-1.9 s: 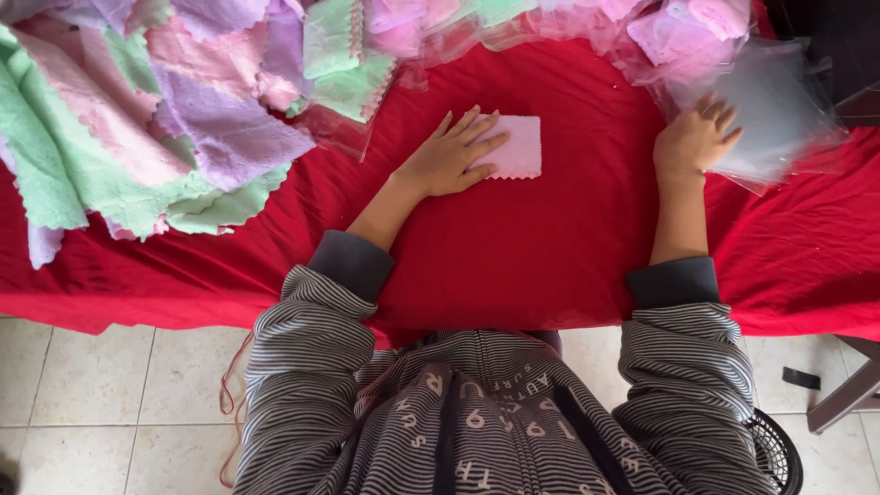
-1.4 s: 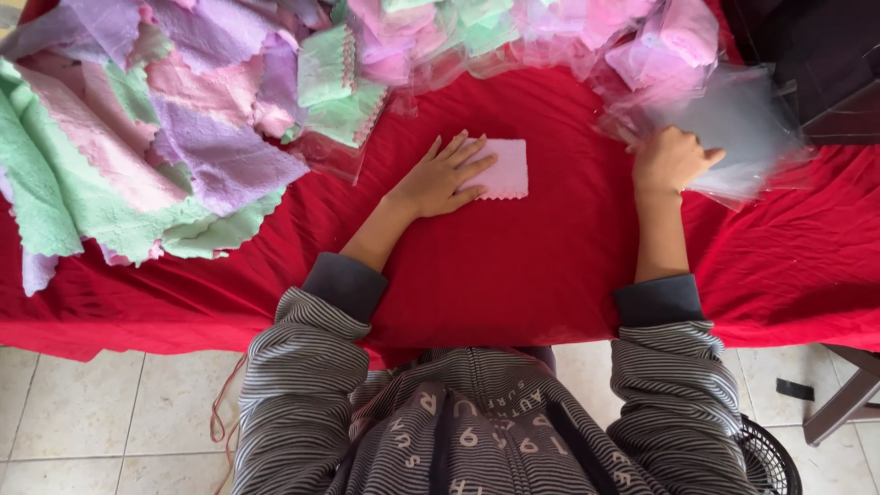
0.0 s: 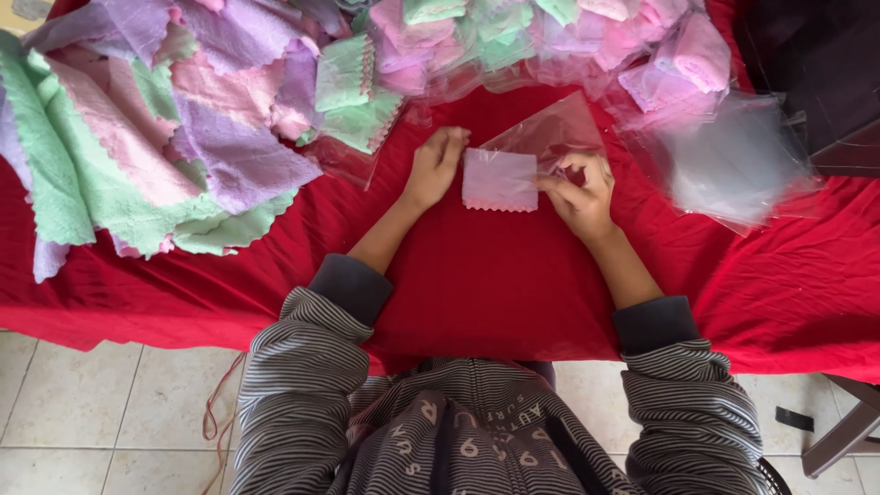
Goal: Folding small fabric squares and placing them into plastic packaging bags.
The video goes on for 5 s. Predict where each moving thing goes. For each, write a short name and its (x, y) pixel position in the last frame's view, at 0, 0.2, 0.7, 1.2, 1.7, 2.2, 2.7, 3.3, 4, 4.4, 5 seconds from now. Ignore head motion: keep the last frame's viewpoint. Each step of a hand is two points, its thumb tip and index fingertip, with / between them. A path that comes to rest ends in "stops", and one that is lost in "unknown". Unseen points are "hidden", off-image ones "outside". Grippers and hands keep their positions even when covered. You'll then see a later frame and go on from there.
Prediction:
folded lilac cloth: (499, 182) (499, 182) (499, 182) (500, 181) (545, 153) (510, 198) (512, 181) (501, 193) (505, 188) (493, 168) (498, 149)
clear plastic bag: (540, 148) (524, 157) (514, 144) (494, 123) (468, 114) (470, 114) (483, 105) (508, 108) (502, 112) (472, 100) (480, 112)
left hand: (460, 133)/(470, 132) (472, 140)/(476, 133) (483, 170)/(483, 158) (469, 139)/(471, 129) (451, 123)/(450, 118) (454, 123)/(454, 119) (479, 136)/(479, 130) (492, 153)/(497, 131) (494, 157)/(499, 141) (466, 132)/(473, 121) (478, 142)/(483, 143)
right hand: (542, 173)/(537, 179) (532, 185)/(527, 190) (538, 165)/(535, 164) (529, 181)/(543, 159) (567, 151)/(588, 129) (520, 180)/(532, 159) (532, 164)/(550, 153) (528, 170)/(518, 164) (537, 163)/(533, 154) (510, 187)/(511, 159) (517, 175)/(516, 172)

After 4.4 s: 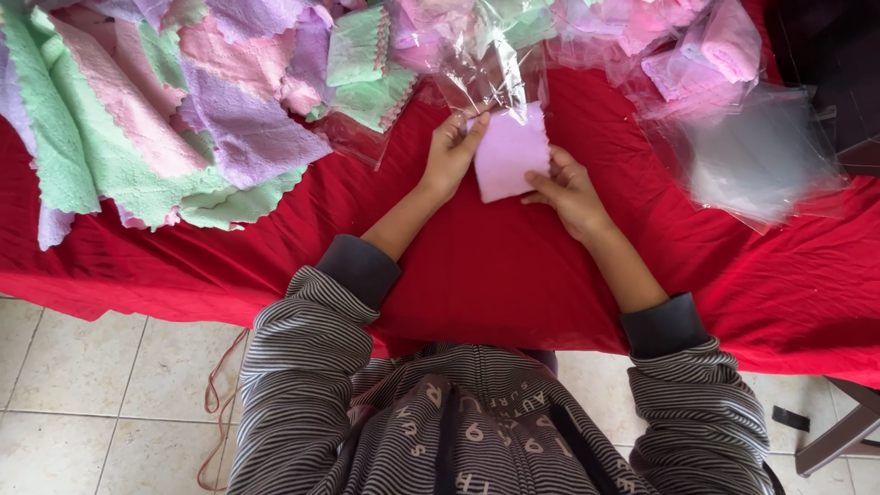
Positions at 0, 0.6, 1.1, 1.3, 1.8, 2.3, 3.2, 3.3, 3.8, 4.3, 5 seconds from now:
folded lilac cloth: (512, 153) (517, 133) (526, 112) (520, 100) (495, 85) (530, 115) (750, 15) (736, 24) stops
clear plastic bag: (495, 80) (503, 93) (520, 106) (517, 104) (497, 99) (530, 131) (747, 22) (736, 30) stops
left hand: (484, 114)/(492, 103) (497, 126)/(502, 127) (523, 157)/(525, 152) (521, 153)/(525, 152) (496, 131)/(502, 132) (511, 154)/(513, 161) (498, 161)/(492, 129) (498, 161)/(492, 127) (498, 159)/(492, 127) (382, 73)/(357, 43) (341, 33)/(310, 0)
right hand: (527, 174)/(529, 144) (535, 162)/(533, 159) (554, 155)/(549, 154) (550, 162)/(542, 141) (560, 158)/(535, 152) (547, 155)/(554, 144) (753, 45)/(794, 45) (738, 45)/(779, 31) (614, 127)/(637, 99) (543, 171)/(560, 144) (544, 173)/(559, 145)

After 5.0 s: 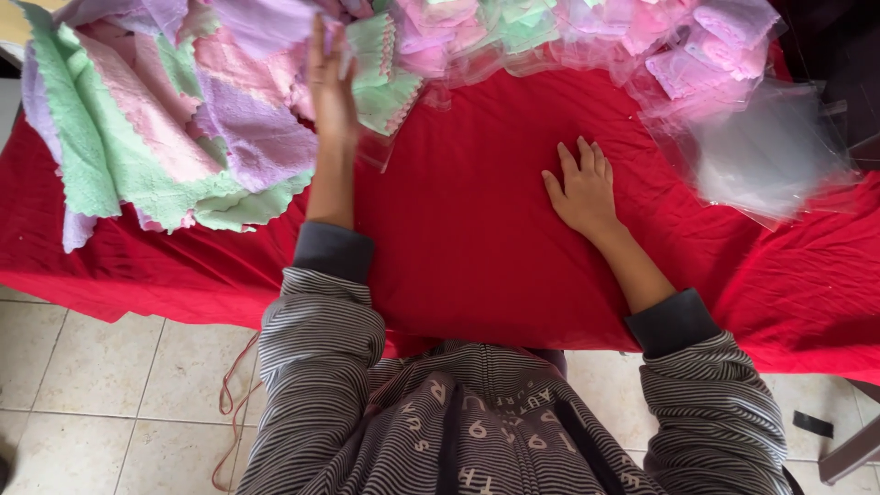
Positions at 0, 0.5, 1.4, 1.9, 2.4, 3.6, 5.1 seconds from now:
two-sided lilac and pink cloth: (271, 22) (326, 36) (459, 134) (506, 142) (508, 147) (528, 147) (526, 162)
left hand: (343, 39)/(313, 8) (430, 82)/(404, 33) (514, 162)/(520, 153) (443, 127)/(407, 112) (441, 120)/(423, 121) (441, 125)/(451, 83) (482, 148)/(465, 109)
right hand: (546, 172)/(561, 144) (545, 172)/(560, 144) (579, 152)/(564, 129) (630, 109)/(606, 107) (602, 133)/(605, 118) (618, 146)/(629, 100) (594, 145)/(618, 121)

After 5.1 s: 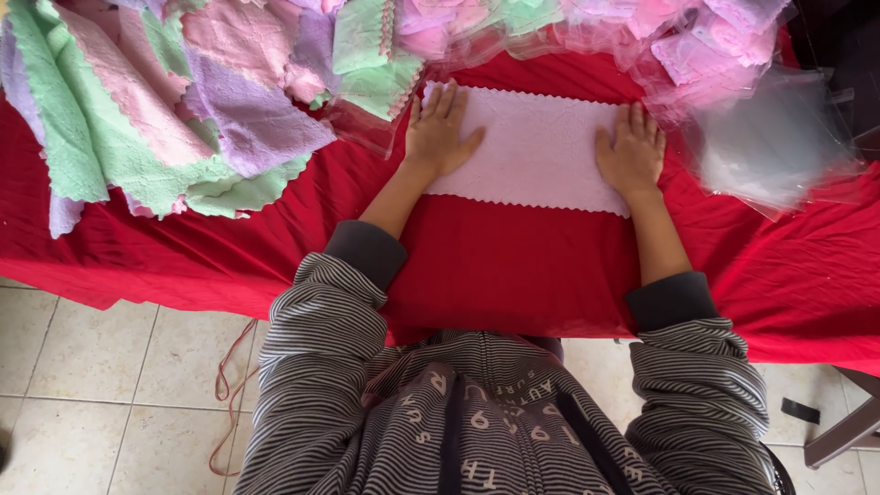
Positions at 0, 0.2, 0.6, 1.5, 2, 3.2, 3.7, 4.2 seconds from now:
two-sided lilac and pink cloth: (529, 148) (525, 147) (524, 147) (523, 143) (522, 146) (519, 145) (533, 148) (556, 150)
left hand: (484, 133)/(466, 92) (502, 149)/(484, 106) (497, 154)/(501, 116) (507, 158)/(505, 114) (488, 145)/(475, 104) (458, 134)/(421, 102) (462, 128)/(469, 106) (522, 156)/(526, 118)
right hand: (598, 131)/(622, 107) (565, 148)/(578, 121) (547, 157)/(551, 124) (540, 146)/(544, 113) (561, 133)/(579, 111) (548, 159)/(542, 133) (550, 145)/(542, 125) (540, 142)/(528, 123)

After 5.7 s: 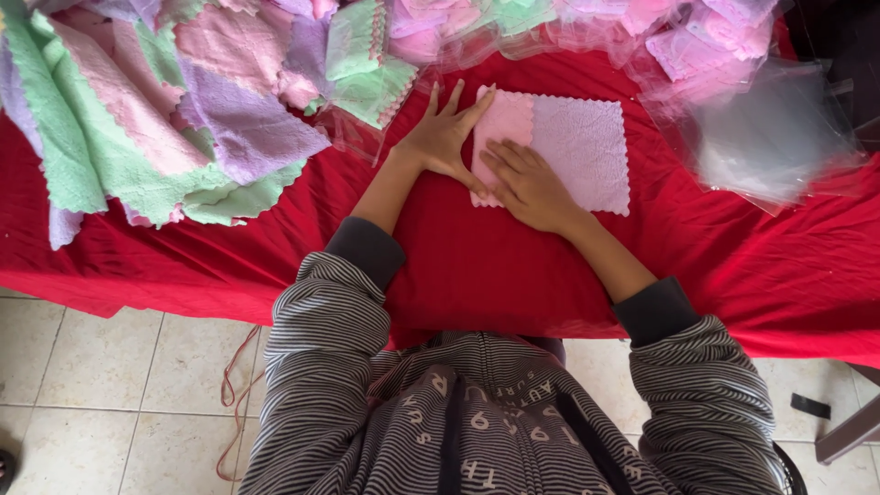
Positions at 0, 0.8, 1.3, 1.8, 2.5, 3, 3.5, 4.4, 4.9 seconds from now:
two-sided lilac and pink cloth: (550, 151) (547, 152) (541, 148) (514, 148) (513, 147) (511, 147) (506, 148) (514, 144) (513, 144)
left hand: (490, 198)/(494, 87) (478, 212)/(494, 87) (512, 139)/(513, 127) (509, 141)/(498, 115) (500, 167)/(505, 130) (492, 208)/(502, 128) (490, 206)/(499, 128) (492, 232)/(526, 160) (479, 213)/(516, 151)
right hand: (490, 185)/(479, 151) (570, 145)/(597, 113) (582, 144)/(590, 111) (532, 154)/(525, 116) (530, 157)/(528, 126) (534, 163)/(536, 105) (534, 213)/(533, 123) (538, 154)/(539, 112) (561, 185)/(545, 125)

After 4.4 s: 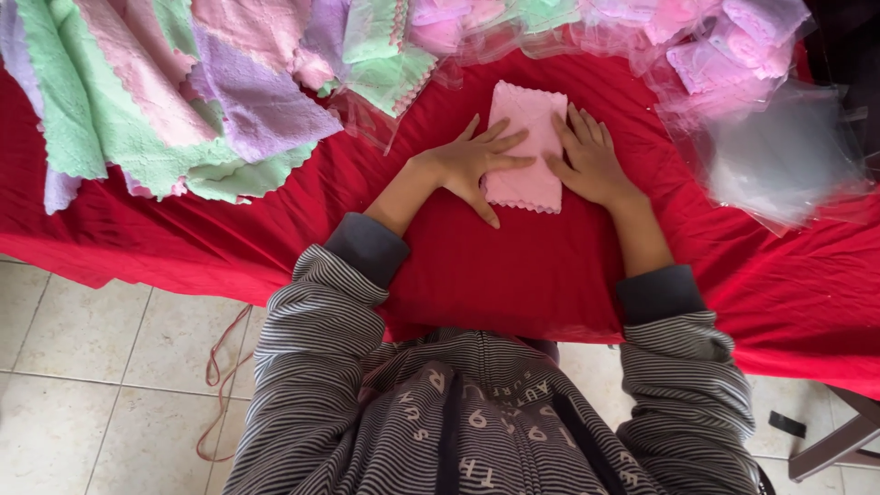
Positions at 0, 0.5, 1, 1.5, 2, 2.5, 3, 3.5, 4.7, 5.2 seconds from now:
left hand: (496, 233)/(536, 163) (484, 213)/(527, 153) (481, 197)/(519, 148) (511, 172)/(506, 175) (507, 128)/(494, 142) (496, 111)/(487, 101) (519, 173)/(541, 150) (514, 169)/(531, 131) (522, 162)/(537, 134) (520, 163)/(536, 138)
right hand: (548, 158)/(552, 115) (569, 191)/(558, 129) (557, 169)/(551, 161) (564, 181)/(559, 173) (557, 139)/(553, 142) (556, 125)/(562, 143) (555, 130)/(560, 107) (532, 172)/(534, 120) (538, 151)/(544, 119) (693, 148)/(690, 149)

